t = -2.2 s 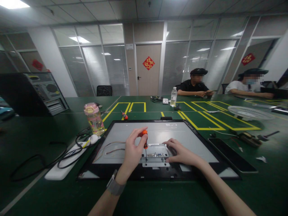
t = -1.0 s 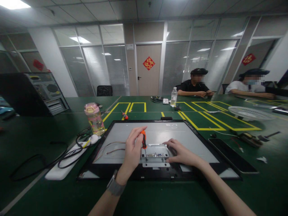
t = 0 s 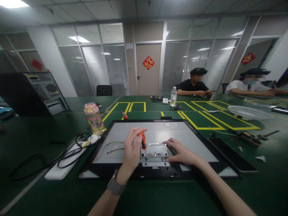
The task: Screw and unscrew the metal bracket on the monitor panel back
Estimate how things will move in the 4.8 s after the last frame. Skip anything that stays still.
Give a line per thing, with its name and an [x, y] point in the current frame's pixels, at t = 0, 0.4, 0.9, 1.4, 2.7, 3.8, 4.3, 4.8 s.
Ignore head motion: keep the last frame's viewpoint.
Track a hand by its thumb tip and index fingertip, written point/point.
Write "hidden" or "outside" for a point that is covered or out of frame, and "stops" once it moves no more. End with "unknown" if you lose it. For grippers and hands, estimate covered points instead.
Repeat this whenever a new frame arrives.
orange and black screwdriver: [144, 144] [145, 145] [145, 145] [145, 144] [143, 143] [145, 140] [146, 139] [150, 141]
left hand: [141, 134]/[147, 132] [148, 136]/[149, 133] [147, 137]/[148, 134] [145, 136]/[146, 134] [139, 132]/[144, 129] [146, 139]/[148, 131] [145, 131]/[139, 127] [151, 135]/[145, 131]

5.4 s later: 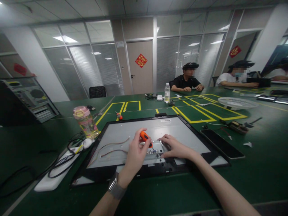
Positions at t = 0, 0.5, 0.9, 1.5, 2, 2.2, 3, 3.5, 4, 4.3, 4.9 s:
orange and black screwdriver: [148, 142] [156, 141] [154, 144] [148, 142] stops
left hand: [149, 138]/[146, 130] [159, 140]/[161, 135] [152, 135]/[157, 133] [144, 133]/[147, 129] [146, 136]/[150, 133] [144, 135]/[150, 132] [147, 136]/[150, 131] [144, 134]/[148, 130] [143, 134]/[147, 127] [145, 134]/[149, 130] [143, 135]/[149, 129]

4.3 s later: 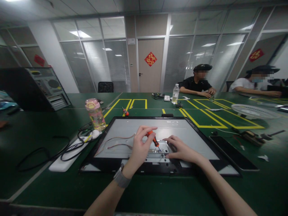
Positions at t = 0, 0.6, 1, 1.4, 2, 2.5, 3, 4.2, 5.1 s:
left hand: [153, 132]/[157, 128] [151, 133]/[157, 127] [153, 134]/[157, 128] [154, 135]/[158, 127] [152, 135]/[158, 129] [155, 137]/[159, 128] [155, 138]/[161, 128] [157, 138]/[158, 133] [156, 136]/[159, 133]

